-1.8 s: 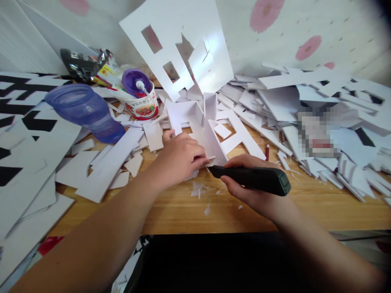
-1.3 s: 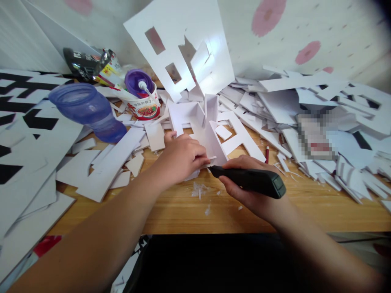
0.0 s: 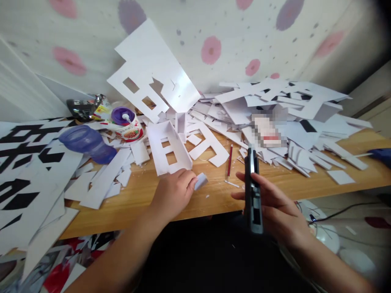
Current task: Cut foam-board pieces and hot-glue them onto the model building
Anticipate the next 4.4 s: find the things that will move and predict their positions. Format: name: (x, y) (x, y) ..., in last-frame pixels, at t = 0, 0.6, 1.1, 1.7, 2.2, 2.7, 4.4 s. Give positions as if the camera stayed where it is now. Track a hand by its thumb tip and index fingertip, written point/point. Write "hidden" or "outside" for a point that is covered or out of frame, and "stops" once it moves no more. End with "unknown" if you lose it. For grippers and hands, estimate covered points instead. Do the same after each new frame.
black utility knife: (253, 192) (236, 205) (232, 203) (228, 196) (224, 197) (222, 198) (252, 173)
blue hot glue gun: (382, 155) (382, 155) (382, 155) (382, 155) (382, 155) (382, 155) outside
small white foam-board rectangle: (200, 181) (207, 181) (207, 180) (207, 180) (208, 179) (206, 182) (157, 133)
left hand: (195, 178)/(193, 183) (206, 184)/(205, 188) (205, 183)/(205, 188) (206, 183)/(206, 188) (205, 182)/(206, 185) (202, 180)/(203, 183) (152, 140)/(150, 140)
right hand: (260, 204)/(254, 179) (242, 214)/(229, 189) (241, 215)/(226, 190) (246, 214)/(224, 190) (241, 213)/(220, 190) (237, 215)/(220, 190) outside

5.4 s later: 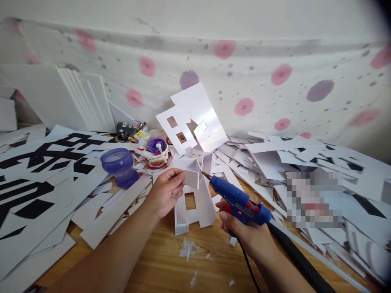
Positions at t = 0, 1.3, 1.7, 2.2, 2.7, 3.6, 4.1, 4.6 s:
blue hot glue gun: (238, 202) (239, 205) (240, 205) (237, 206) (234, 211) (218, 218) stops
right hand: (221, 211)/(220, 205) (221, 213)/(222, 208) (222, 213)/(224, 212) (219, 215)/(220, 209) (218, 221)/(220, 222) (215, 225)/(225, 232) (216, 221)/(226, 229) (218, 219)/(226, 229)

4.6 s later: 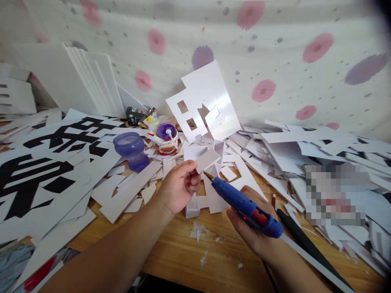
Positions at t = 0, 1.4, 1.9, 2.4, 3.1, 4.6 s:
blue hot glue gun: (244, 207) (256, 202) (256, 201) (254, 201) (256, 201) (286, 172)
small white foam-board rectangle: (207, 160) (207, 161) (206, 160) (206, 161) (205, 161) (208, 193)
left hand: (198, 164)/(194, 168) (199, 164)/(198, 163) (199, 163)/(197, 162) (199, 165)/(197, 164) (199, 165)/(196, 163) (212, 191)/(216, 193)
right hand: (231, 207)/(241, 218) (237, 203)/(245, 212) (236, 202)/(245, 212) (239, 203)/(249, 214) (241, 202)/(251, 214) (263, 176)/(264, 177)

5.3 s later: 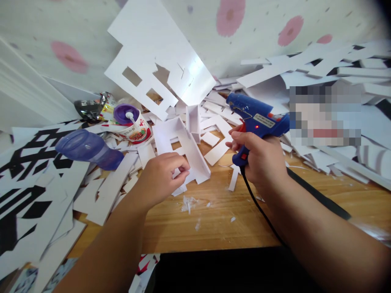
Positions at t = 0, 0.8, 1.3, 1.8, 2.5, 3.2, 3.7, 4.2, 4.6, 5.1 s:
blue hot glue gun: (255, 118) (254, 119) (253, 118) (250, 120) (250, 121) (248, 121) (247, 123) (231, 131) (205, 161) (197, 163)
small white foam-board rectangle: (181, 175) (182, 176) (182, 177) (182, 177) (181, 176) (173, 179) (176, 182) (177, 181) (175, 188) (177, 187)
left hand: (187, 171)/(190, 174) (183, 173)/(185, 178) (183, 172)/(185, 179) (185, 173)/(185, 178) (187, 174)/(185, 177) (174, 169)/(173, 175) (176, 175)/(176, 179) (175, 178)/(174, 180) (180, 190)/(175, 189) (177, 185)/(176, 185)
right hand: (232, 134)/(234, 134) (230, 134)/(233, 136) (229, 135)/(234, 135) (228, 137)/(231, 138) (228, 137)/(230, 138) (226, 138)/(228, 138) (225, 138)/(229, 140) (211, 147)/(215, 147) (192, 185)/(193, 183) (186, 185)/(187, 177)

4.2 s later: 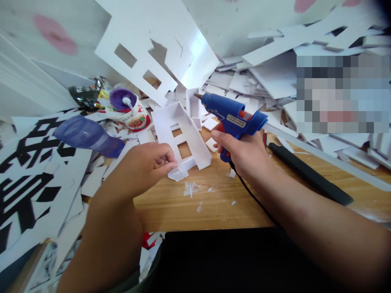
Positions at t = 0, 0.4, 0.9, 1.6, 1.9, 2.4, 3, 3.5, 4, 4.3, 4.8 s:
blue hot glue gun: (232, 116) (204, 148) (196, 151) (196, 150) (197, 150) (206, 142) (202, 145) (205, 141) (206, 140) (206, 140) (210, 135)
left hand: (175, 165)/(173, 167) (180, 177)/(175, 176) (177, 173)/(177, 173) (177, 173)/(178, 172) (177, 173)/(178, 173) (176, 174)/(178, 173) (173, 172)/(176, 172) (173, 173)/(177, 167) (175, 176)/(181, 169) (173, 175)/(179, 167) (168, 174)/(166, 173)
right hand: (211, 133)/(215, 134) (191, 171)/(192, 170) (185, 172)/(187, 164) (187, 169)/(187, 162) (188, 168)/(189, 161) (193, 160)/(193, 155) (192, 164)/(191, 160) (193, 159)/(192, 151) (193, 158)/(193, 148) (194, 157)/(194, 149) (198, 150)/(198, 147)

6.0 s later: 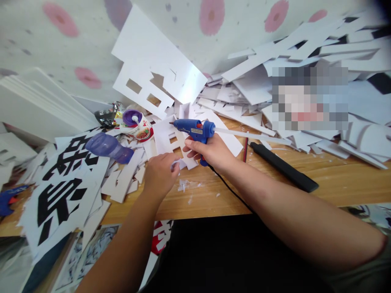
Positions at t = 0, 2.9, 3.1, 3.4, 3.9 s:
small white foam-board rectangle: (178, 163) (168, 171) stops
left hand: (175, 164)/(179, 162) (175, 193)/(181, 190) (165, 186)/(164, 179) (169, 177)/(169, 171) (171, 175)/(171, 179)

